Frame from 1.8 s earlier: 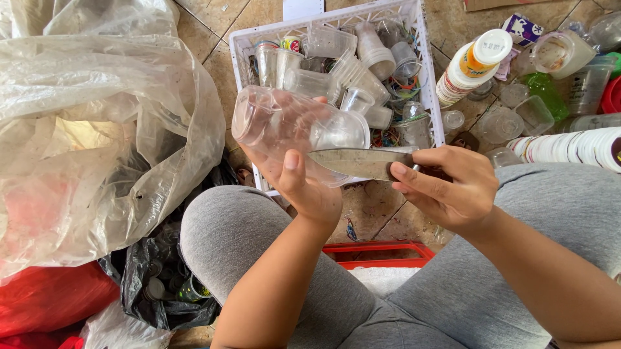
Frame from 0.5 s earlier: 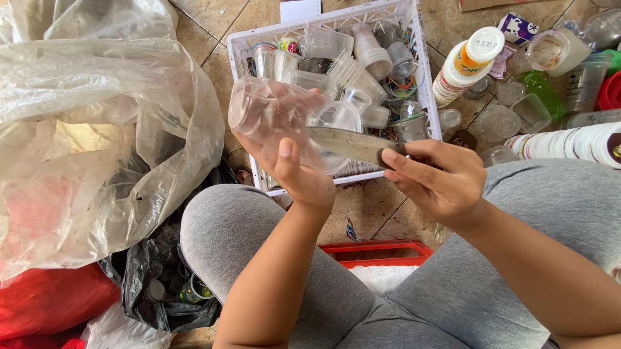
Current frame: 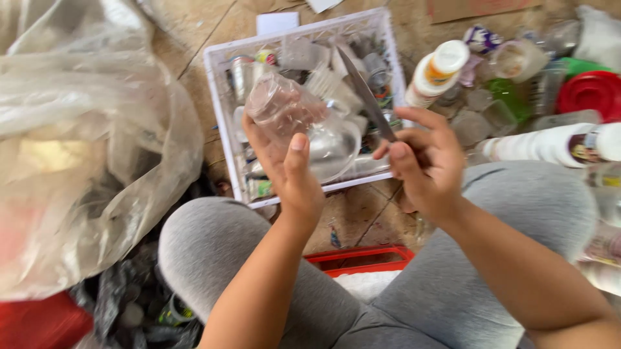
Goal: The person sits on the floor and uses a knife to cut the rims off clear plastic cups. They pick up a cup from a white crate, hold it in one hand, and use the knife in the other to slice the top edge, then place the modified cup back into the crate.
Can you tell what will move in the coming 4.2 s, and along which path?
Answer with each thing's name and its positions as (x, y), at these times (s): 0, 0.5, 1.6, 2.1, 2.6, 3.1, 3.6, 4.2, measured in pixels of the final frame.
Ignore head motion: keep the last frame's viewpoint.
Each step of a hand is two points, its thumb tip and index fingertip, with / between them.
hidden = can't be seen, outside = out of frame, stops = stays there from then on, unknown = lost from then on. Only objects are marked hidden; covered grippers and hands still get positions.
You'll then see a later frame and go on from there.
clear plastic cup: (301, 124) (333, 109) (348, 131) (337, 129) (331, 122) (327, 128) (328, 129) (333, 127)
knife with brown and steel handle: (382, 124) (395, 76) (402, 91) (406, 91) (387, 118) (387, 139) stops
left hand: (300, 139)/(253, 96) (319, 96)/(313, 84) (322, 113)/(338, 113) (305, 111)/(331, 109) (308, 105)/(324, 103) (297, 105)/(326, 111) (295, 105)/(323, 113) (310, 102)/(333, 108)
right hand: (399, 150)/(400, 113) (364, 133)/(383, 83) (392, 122)/(389, 99) (424, 101)/(417, 101) (406, 114)/(394, 122) (391, 128)/(375, 142) (394, 132)/(369, 132) (391, 128)/(376, 138)

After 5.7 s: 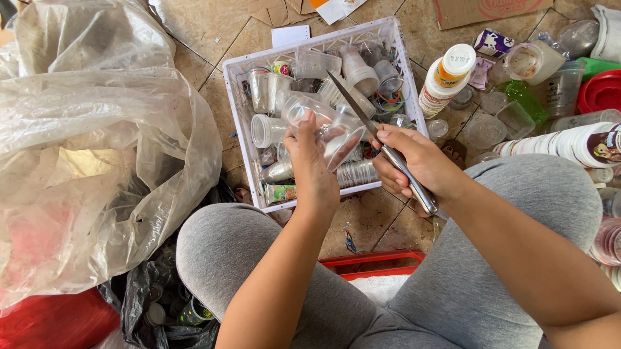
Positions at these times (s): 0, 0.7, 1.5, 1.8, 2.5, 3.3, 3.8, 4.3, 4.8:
clear plastic cup: (323, 129) (318, 127) (335, 133) (349, 134) (344, 131) (336, 123) (350, 123) (359, 125) (351, 131)
knife with brown and steel handle: (380, 142) (380, 141) (410, 108) (410, 104) (447, 85) (400, 122) (419, 132) stops
left hand: (306, 111)/(303, 120) (300, 110)/(297, 118) (312, 112)/(319, 115) (327, 112)/(334, 119) (316, 112)/(334, 112) (296, 115)/(324, 123) (318, 112)/(329, 114) (334, 108)/(335, 110) (319, 109)/(339, 116)
right hand: (384, 133)/(376, 146) (382, 133)/(376, 146) (400, 109)/(394, 115) (383, 142)/(387, 124) (418, 111)/(422, 103) (413, 127)/(390, 121) (431, 132)/(410, 133) (427, 134)/(407, 136) (433, 131)/(408, 136)

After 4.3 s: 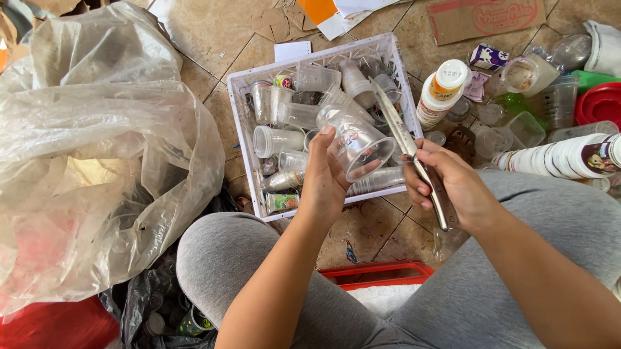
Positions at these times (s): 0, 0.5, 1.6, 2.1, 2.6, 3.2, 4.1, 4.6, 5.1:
clear plastic cup: (355, 142) (348, 147) (340, 145) (335, 143) (349, 148) (351, 150) (341, 144) (349, 145) (352, 148)
knife with brown and steel handle: (412, 153) (415, 153) (391, 167) (393, 163) (416, 140) (411, 144) (417, 135) stops
left hand: (330, 126)/(333, 126) (317, 126)/(336, 131) (324, 126)/(323, 133) (317, 124)/(315, 130) (342, 134)/(323, 129) (345, 134)/(323, 128) (330, 130)/(314, 125) (318, 130)/(337, 131) (313, 128)/(333, 147)
right hand: (421, 152)/(402, 153) (426, 151)/(402, 154) (400, 161)/(383, 173) (404, 159)/(385, 165) (391, 177)/(397, 157) (394, 169)/(396, 168) (397, 157)/(401, 156) (395, 170)/(396, 146) (410, 151)/(398, 138)

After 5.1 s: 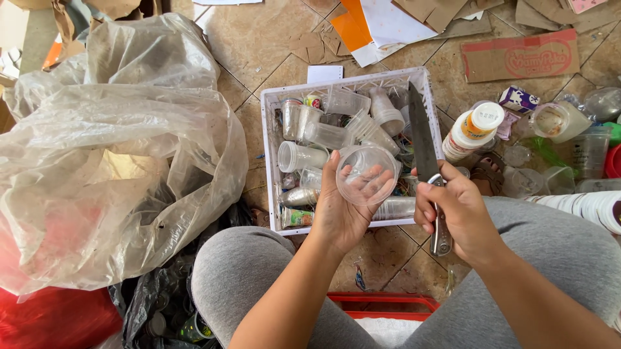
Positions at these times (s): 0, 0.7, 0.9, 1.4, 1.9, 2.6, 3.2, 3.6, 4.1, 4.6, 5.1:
clear plastic cup: (366, 174) (370, 177) (370, 176) (369, 174) (369, 179) (365, 178) (363, 181) (363, 178) (362, 174) (363, 171) (356, 166)
knife with brown and steel handle: (429, 172) (423, 189) (421, 190) (426, 194) (430, 187) (417, 198) (417, 190) stops
left hand: (332, 151)/(348, 171) (348, 154)/(346, 159) (347, 155)/(345, 157) (352, 155)/(342, 152) (342, 159)/(360, 158) (348, 155)/(340, 155) (335, 156)/(362, 161) (335, 155)/(344, 148) (346, 153)/(333, 138) (344, 158)/(334, 134) (342, 156)/(323, 130)
right hand: (422, 185)/(411, 171) (438, 186)/(411, 184) (436, 187)/(410, 183) (438, 188)/(415, 188) (445, 184)/(420, 182) (427, 193)/(403, 195) (429, 185)/(402, 184) (425, 183)/(401, 183) (425, 185)/(401, 183) (427, 186)/(402, 186) (426, 186)/(402, 189)

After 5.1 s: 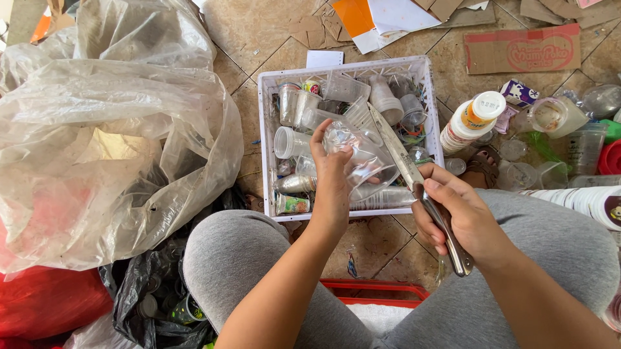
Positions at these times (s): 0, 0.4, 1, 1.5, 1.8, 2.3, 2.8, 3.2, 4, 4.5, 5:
clear plastic cup: (360, 160) (356, 157) (354, 156) (353, 156) (348, 153) (358, 162) (364, 169) (360, 166) (357, 162) stops
left hand: (346, 149)/(328, 121) (353, 148)/(327, 118) (345, 143)/(323, 116) (345, 144)/(322, 114) (332, 141)/(314, 116) (336, 142)/(327, 124) (348, 155)/(329, 132) (351, 156)/(328, 129) (348, 151)/(320, 123) stops
right hand: (432, 183)/(407, 185) (427, 185)/(404, 188) (427, 182)/(405, 186) (429, 180)/(406, 181) (425, 182)/(403, 185) stops

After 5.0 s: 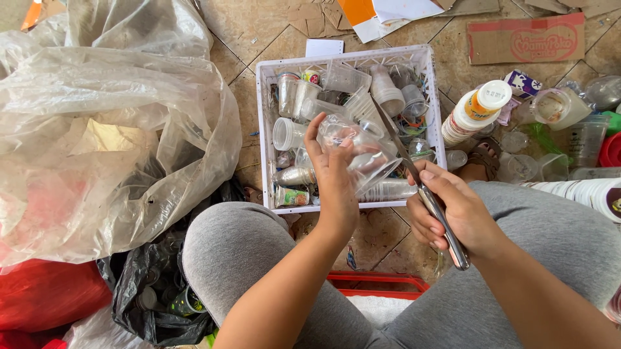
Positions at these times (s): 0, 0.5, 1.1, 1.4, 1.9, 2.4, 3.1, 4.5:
clear plastic cup: (358, 153) (358, 151) (352, 144) (353, 141) (368, 155) (389, 175) (382, 169) (348, 142)
knife with brown and steel handle: (418, 181) (418, 180) (418, 180) (416, 182) (424, 176) (452, 168) (437, 169) (423, 180)
left hand: (349, 142)/(322, 113) (351, 140)/(325, 109) (341, 136)/(317, 103) (345, 135)/(320, 91) (353, 135)/(354, 104) (384, 149)/(394, 122) (383, 150)/(384, 117) (333, 129)/(317, 91)
right hand: (426, 174)/(408, 177) (428, 175)/(408, 176) (428, 175)/(404, 176) (427, 177)/(402, 178) (435, 171)/(412, 175) (426, 204)/(419, 182) (416, 201)/(417, 190) (417, 196)/(406, 173)

